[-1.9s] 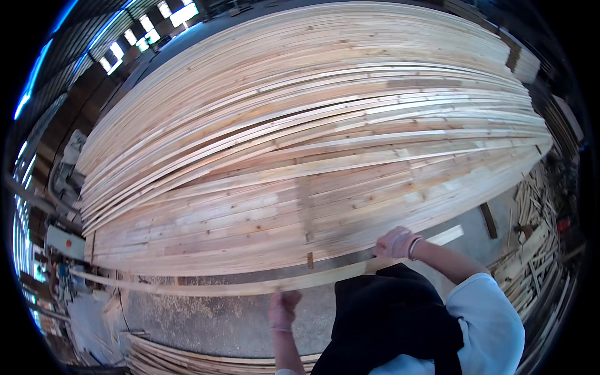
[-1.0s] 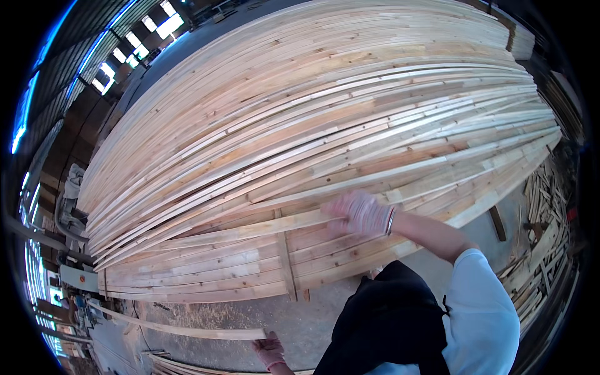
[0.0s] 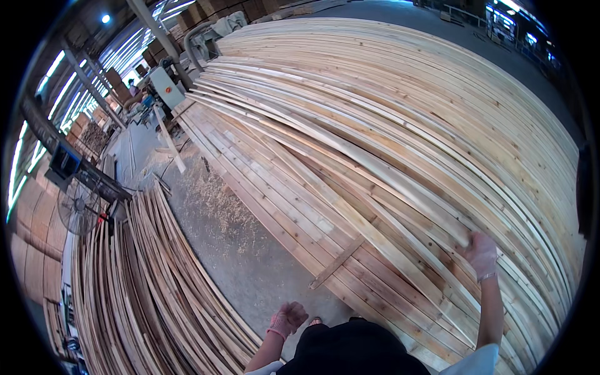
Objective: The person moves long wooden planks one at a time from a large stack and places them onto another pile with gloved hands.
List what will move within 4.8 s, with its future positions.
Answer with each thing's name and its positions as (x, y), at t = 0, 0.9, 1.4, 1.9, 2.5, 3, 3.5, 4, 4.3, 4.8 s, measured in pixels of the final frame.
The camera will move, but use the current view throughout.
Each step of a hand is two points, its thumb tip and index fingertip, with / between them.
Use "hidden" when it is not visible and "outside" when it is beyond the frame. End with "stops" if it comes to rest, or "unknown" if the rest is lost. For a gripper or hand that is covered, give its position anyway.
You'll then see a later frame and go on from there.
long pale wooden plank: (361, 157) (240, 239) (217, 271) (257, 289) (281, 331) (260, 310) (263, 266) (279, 287) (264, 269) (218, 216)
left hand: (290, 299)/(292, 310) (281, 272)/(301, 282) (251, 285)/(270, 295) (298, 318)/(313, 323) (321, 335)/(328, 337) (272, 279)/(283, 282) (234, 231)/(249, 230) (290, 303)/(301, 306) (251, 264)/(259, 268) (282, 290)/(288, 296)
right hand: (458, 248)/(471, 244) outside outside (346, 350)/(349, 351) outside outside (358, 336)/(365, 342) (307, 320)/(318, 313) (347, 343)/(353, 346) (319, 304)/(328, 296)

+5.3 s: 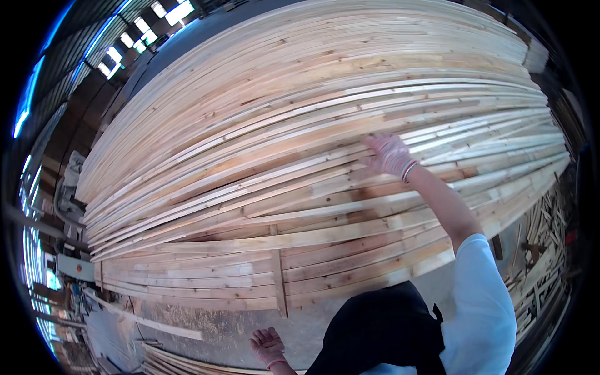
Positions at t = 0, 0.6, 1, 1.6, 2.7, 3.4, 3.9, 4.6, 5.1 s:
long pale wooden plank: (286, 171) (249, 194) (218, 290) (233, 344) (311, 355) outside (225, 369) (259, 357) (222, 350)
left hand: (248, 341)/(253, 338) (263, 327)/(274, 331) (255, 295)/(278, 274) (260, 335)/(275, 325) (355, 328)/(361, 320) (311, 351)/(318, 340) (193, 339)/(198, 332) (279, 347)/(287, 337) (299, 342)/(313, 334)
right hand: (360, 162)/(363, 143) (372, 171)/(381, 156) (404, 275)/(410, 264) (408, 313)/(412, 310) (400, 319)/(401, 312) (516, 252)/(521, 249) (425, 303)/(428, 304) (297, 355)/(297, 338) (298, 354)/(303, 339)

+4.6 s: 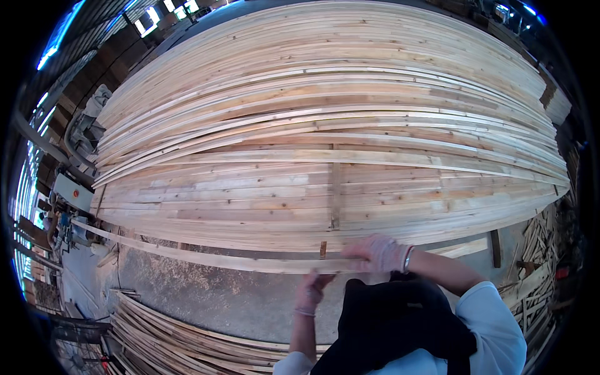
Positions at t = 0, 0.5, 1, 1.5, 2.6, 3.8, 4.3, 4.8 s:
long pale wooden plank: (305, 267) (252, 261) hidden hidden (87, 223) hidden hidden hidden
long pale wooden plank: hidden hidden (375, 105) (387, 105) (283, 182) (318, 263) (340, 267) (344, 268)
left hand: (315, 272)/(323, 265) (338, 269)/(350, 264) (265, 295)/(267, 289) (307, 283)/(307, 274) (334, 203)/(352, 190) (374, 252)/(380, 250) (372, 255)/(377, 255) (360, 270)/(368, 266)
right hand: (349, 267)/(346, 252) (347, 269)/(348, 258) (408, 126)/(407, 118) (417, 122)/(417, 110) (432, 207)/(429, 190) (507, 260)/(505, 250) (499, 245)/(500, 240) (451, 264)/(449, 245)

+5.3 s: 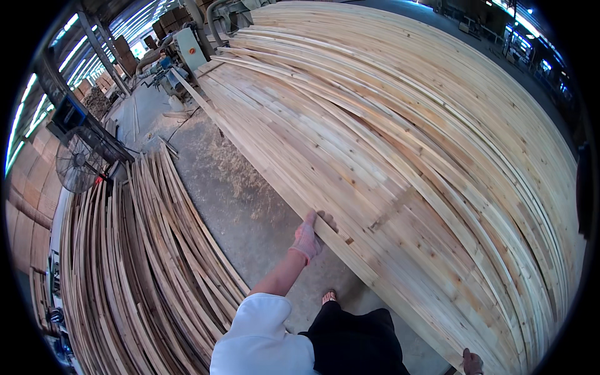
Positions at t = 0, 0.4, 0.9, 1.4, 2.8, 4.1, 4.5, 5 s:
long pale wooden plank: (333, 244) (313, 210) (336, 244) (298, 209) hidden (177, 75) hidden hidden
long pale wooden plank: hidden hidden (429, 165) (429, 165) (441, 189) (302, 185) (310, 217) (332, 263)
left hand: (314, 210)/(324, 215) (272, 159)/(279, 162) (349, 282)/(359, 276) (309, 224)/(321, 227) (302, 262)/(314, 264) (342, 237)/(349, 241) (349, 252)/(351, 256) (353, 279)/(357, 282)
right hand: (464, 346)/(463, 356) (444, 312)/(439, 323) (343, 252)/(350, 252) (382, 288)/(385, 291) (477, 212)/(481, 211) outside (436, 371)/(438, 373) (448, 349)/(443, 357)

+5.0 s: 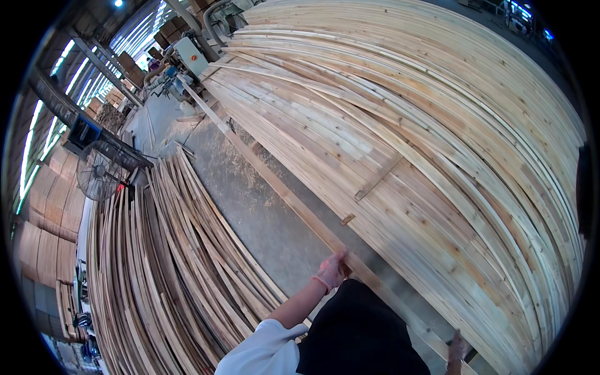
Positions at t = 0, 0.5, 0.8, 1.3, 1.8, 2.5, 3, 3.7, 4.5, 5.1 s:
long pale wooden plank: (323, 234) (347, 261) (334, 251) (275, 182) (241, 154) (297, 161) (269, 136) (195, 82) stops
long pale wooden plank: (366, 106) (366, 106) (366, 106) (366, 106) (366, 106) (366, 106) (366, 106) (441, 163) (325, 196) (326, 214)
left hand: (346, 250)/(350, 253) (369, 286)/(373, 287) (319, 233)/(326, 236) (271, 158)/(279, 163) (330, 229)/(341, 232) (292, 203)/(305, 204) (291, 201)/(298, 206) (295, 243)/(306, 247) (339, 208)/(355, 216) (357, 239)/(367, 245)
right hand: (456, 330)/(451, 338) (412, 300)/(407, 305) (464, 352)/(466, 357) (452, 304)/(447, 316) (364, 238)/(371, 243) (364, 260)/(368, 263) (424, 209)/(435, 202) (491, 208)/(493, 205) (386, 278)/(392, 282) (437, 370)/(445, 365)

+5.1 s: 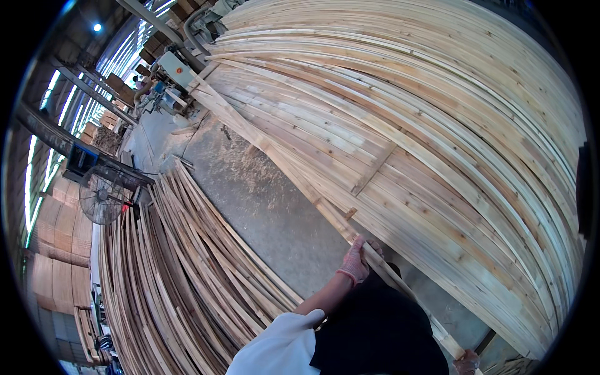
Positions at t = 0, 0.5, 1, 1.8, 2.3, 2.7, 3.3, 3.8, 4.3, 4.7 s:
long pale wooden plank: (328, 211) (320, 221) (324, 216) (324, 222) (308, 195) (319, 207) (282, 194) (241, 154) (200, 122) (200, 122)
long pale wooden plank: (397, 137) (397, 137) (397, 137) (397, 137) (397, 137) (397, 137) (397, 137) (384, 132) (323, 179) (308, 181)
left hand: (361, 235)/(372, 240) (349, 240)/(359, 243) (368, 266)/(380, 269) (363, 245)/(372, 248) (269, 164)/(277, 161) (337, 248)/(360, 252) (277, 189)/(286, 190) (312, 231)/(319, 231) (326, 201)/(348, 203) (327, 204)/(341, 207)
right hand: (454, 359)/(462, 353) (462, 345)/(470, 338) (388, 285)/(398, 264) (515, 346)/(517, 347) (480, 294)/(481, 300) (369, 235)/(376, 238) (464, 230)/(478, 219) (495, 229)/(497, 227) (416, 319)/(421, 318) (428, 349)/(437, 343)

